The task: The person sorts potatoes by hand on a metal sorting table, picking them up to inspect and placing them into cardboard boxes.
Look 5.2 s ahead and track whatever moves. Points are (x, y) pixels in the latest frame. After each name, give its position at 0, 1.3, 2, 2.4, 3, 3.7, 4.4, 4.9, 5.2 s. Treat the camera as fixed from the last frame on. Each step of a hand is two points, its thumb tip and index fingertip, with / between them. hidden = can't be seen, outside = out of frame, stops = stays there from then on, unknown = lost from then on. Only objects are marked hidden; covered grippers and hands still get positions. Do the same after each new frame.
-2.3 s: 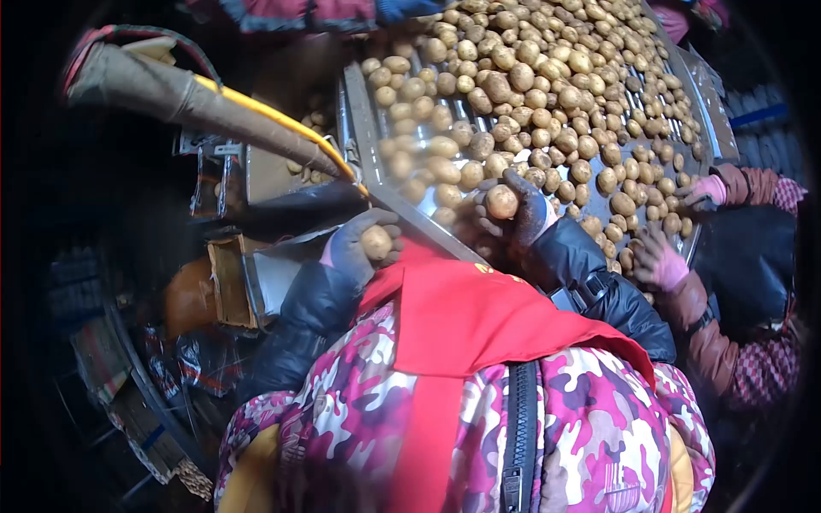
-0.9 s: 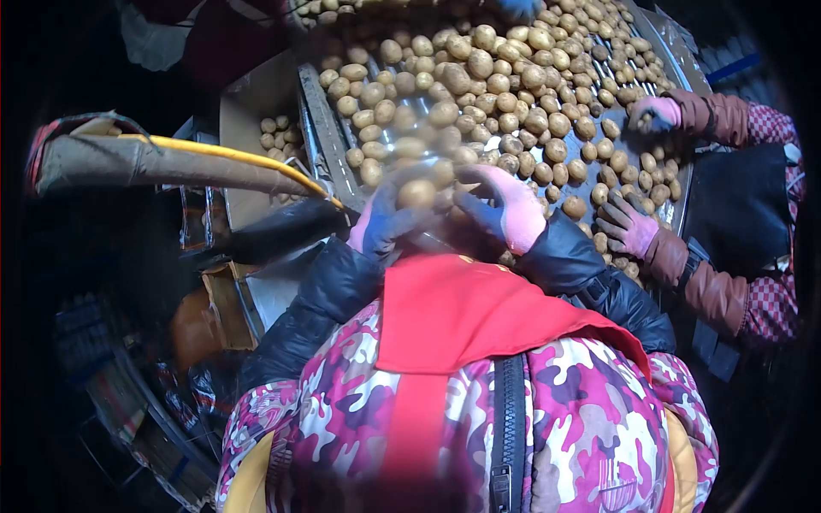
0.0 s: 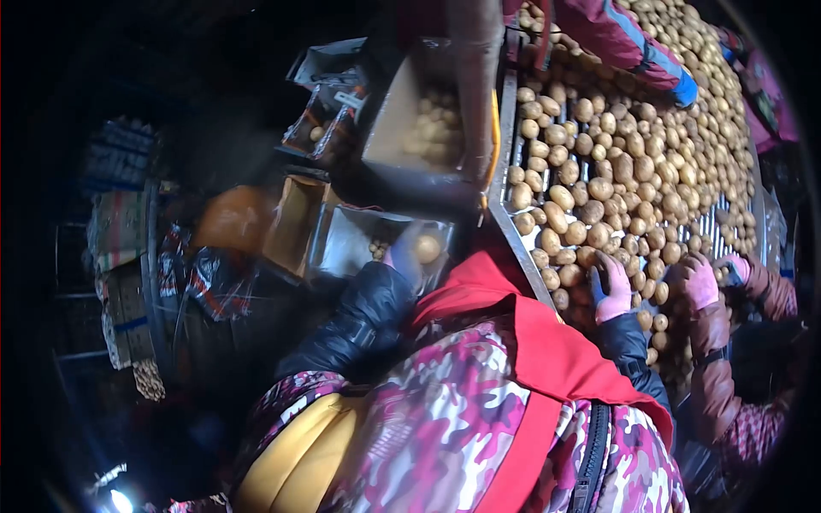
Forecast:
pair of small potatoes: hidden hidden hidden hidden hidden hidden hidden (558, 252) (531, 236)
left hand: (419, 223)/(434, 231) (613, 209)/(625, 168) (630, 319)/(656, 313) (588, 279)/(606, 270) (618, 271)/(644, 253) (657, 226)/(652, 223) (605, 199)/(608, 201) (557, 218)/(574, 240) (529, 212)/(545, 225)
right hand: (594, 271)/(599, 253) (646, 315)/(666, 293) (612, 345)/(626, 327) (651, 320)/(650, 306) (642, 316)/(642, 312) (655, 320)/(654, 319) (653, 310)/(649, 314) (611, 244)/(614, 223) (621, 241)/(621, 214)

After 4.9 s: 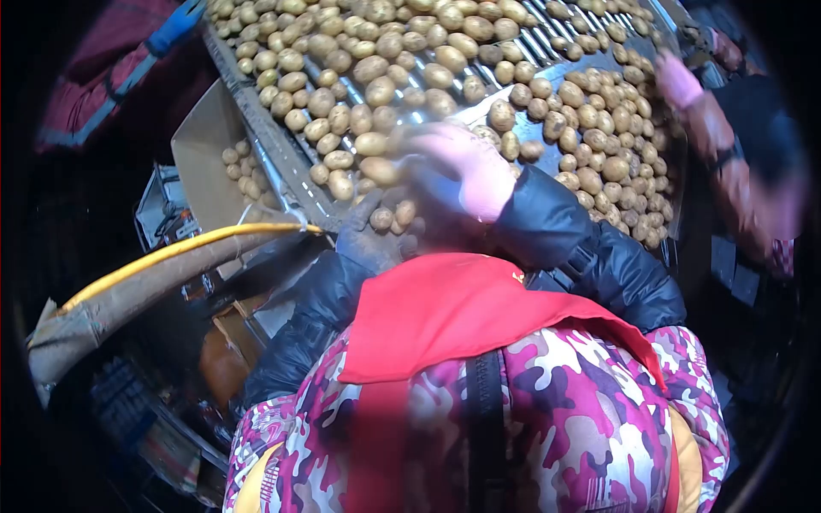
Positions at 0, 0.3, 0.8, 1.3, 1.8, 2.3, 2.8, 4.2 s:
pair of small potatoes: (393, 217) (353, 235) (302, 298) hidden hidden hidden hidden hidden
left hand: (363, 192)/(400, 188) (331, 221)/(358, 210) (286, 283)/(298, 281) (367, 226)/(360, 214) (438, 146)/(437, 122) (502, 192)/(531, 177) (556, 189)/(550, 178) (335, 232)/(357, 210)
right hand: (418, 180)/(405, 152) (450, 138)/(427, 114) (459, 200)/(451, 179) (557, 174)/(569, 143) (550, 262)/(562, 229) (568, 226)/(578, 199) (561, 261)/(568, 237) (516, 206)/(508, 176)

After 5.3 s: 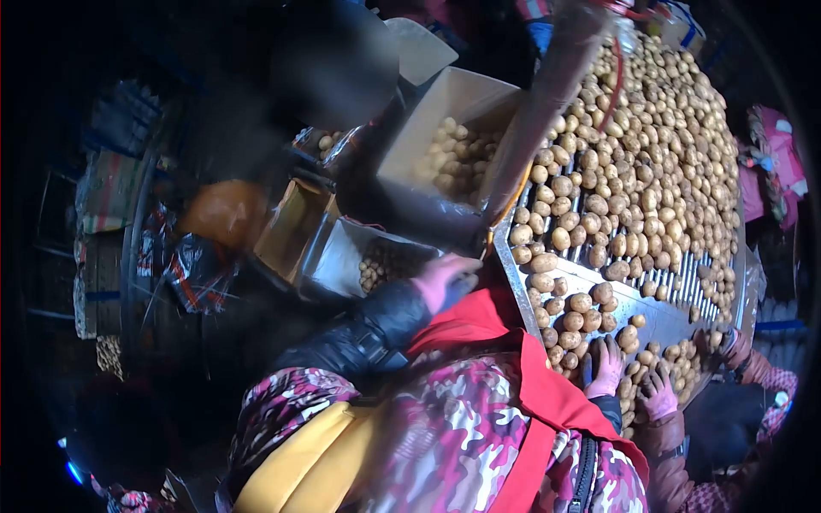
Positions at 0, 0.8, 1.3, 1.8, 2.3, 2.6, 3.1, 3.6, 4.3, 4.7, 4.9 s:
left hand: (473, 281)/(478, 265) (604, 342)/(639, 330) (644, 186)/(630, 166) (642, 339)/(659, 321) (605, 268)/(603, 234) (641, 332)/(648, 316) (648, 288)/(659, 273) (626, 258)/(637, 243) (595, 200)/(590, 183) (591, 236)/(588, 219) (592, 235)/(589, 224)
right hand: (587, 357)/(599, 337) (583, 417)/(608, 408) (583, 419)/(604, 411) (572, 424)/(598, 408) (575, 426)/(600, 409) (577, 426)/(601, 410) (584, 425)/(603, 412) (580, 421)/(600, 410) stops

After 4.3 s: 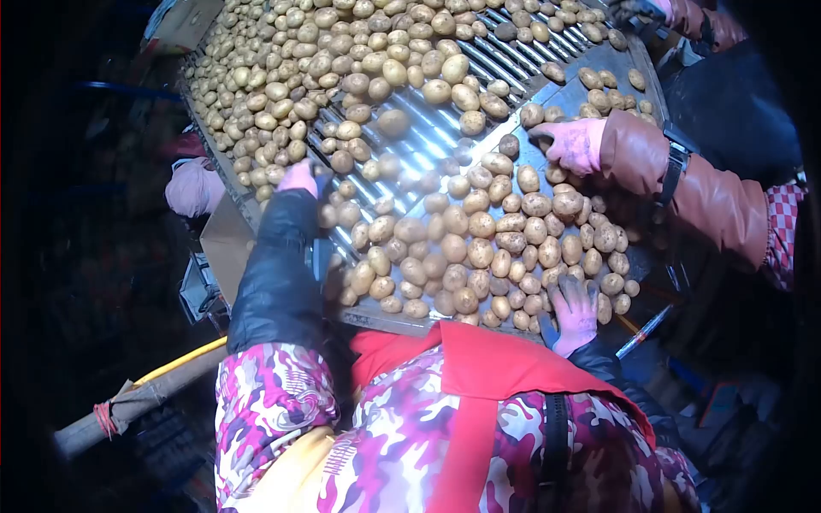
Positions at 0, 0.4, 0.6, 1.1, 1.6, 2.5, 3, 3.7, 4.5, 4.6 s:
handful of potatoes: hidden hidden hidden hidden hidden (353, 320) (274, 362) hidden hidden hidden
left hand: (330, 175)/(317, 167) (355, 207)/(343, 194) (355, 204)/(347, 197) (345, 124)/(340, 120) (423, 123)/(419, 111) (330, 319)/(352, 304) (249, 356)/(255, 350) (404, 301)/(369, 252) (371, 224)/(346, 191) (377, 232)/(348, 199)

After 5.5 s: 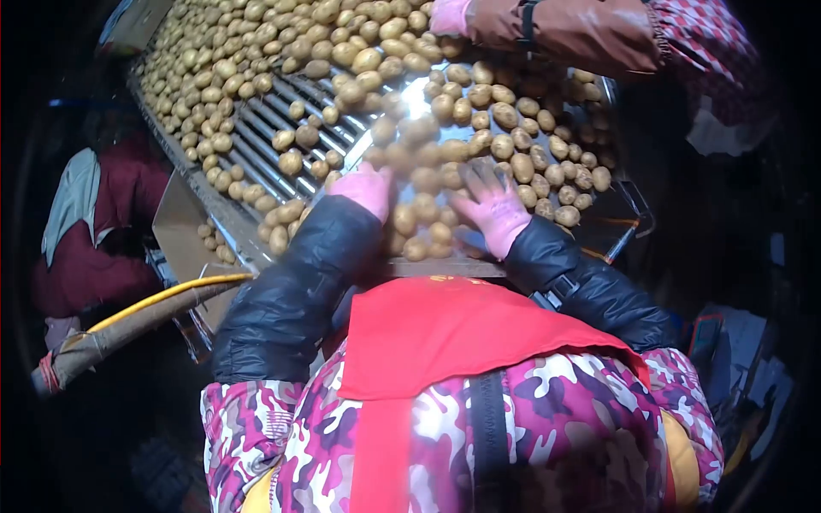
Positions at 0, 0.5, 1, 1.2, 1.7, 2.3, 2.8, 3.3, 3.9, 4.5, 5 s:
pair of large yellow potatoes: hidden (309, 210) (239, 326) (211, 307) hidden hidden hidden hidden hidden hidden hidden
left hand: (376, 192)/(383, 173) (274, 195)/(322, 175) (216, 326)/(225, 310) (216, 309)/(212, 289) (464, 225)/(479, 193) (451, 153)/(465, 149) (453, 136)/(444, 135) (420, 101)/(408, 93) (405, 98)/(394, 94) (428, 165)/(439, 147) (429, 201)/(419, 183)
right hand: (460, 228)/(451, 190) (479, 255)/(475, 223) (483, 254)/(474, 223) (490, 251)/(484, 220) (516, 264)/(520, 236) (521, 259)/(528, 251) (528, 270)/(531, 258) (532, 297)/(535, 288) (527, 298)/(528, 291) (516, 261)/(516, 257) (518, 269)/(523, 264)

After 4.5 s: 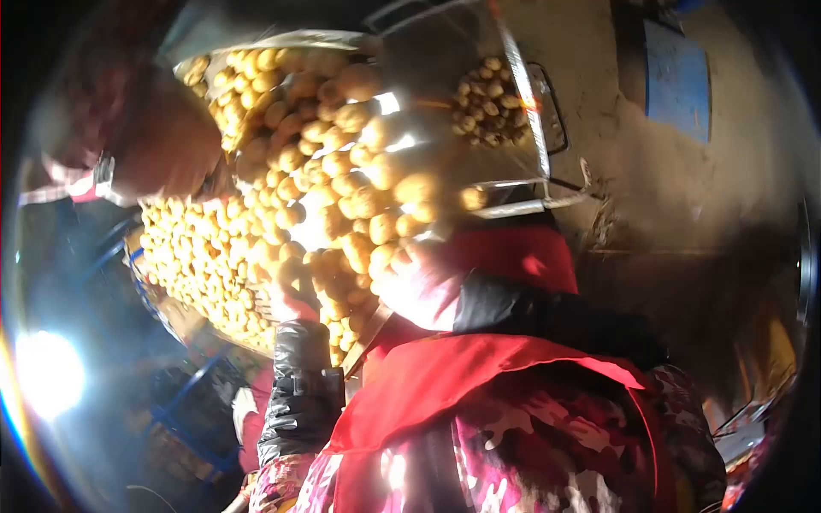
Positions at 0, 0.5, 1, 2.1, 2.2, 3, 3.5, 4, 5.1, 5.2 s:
left hand: (303, 270)/(290, 258) (307, 311)/(302, 298) (322, 313)/(316, 300) (315, 348)/(323, 328) (331, 365)/(337, 351) (344, 422)/(347, 415) (322, 330)/(310, 320) (278, 303)/(272, 298) (247, 290)/(246, 291) (250, 291)/(255, 291)
right hand: (391, 284)/(393, 275) (403, 285)/(402, 277) (472, 204)/(460, 188) (457, 81)/(462, 69) (352, 185)/(338, 160) (337, 305)/(311, 297) (339, 276)/(305, 260) (305, 303)/(280, 282) (281, 278)/(277, 263) (282, 281)/(278, 266)

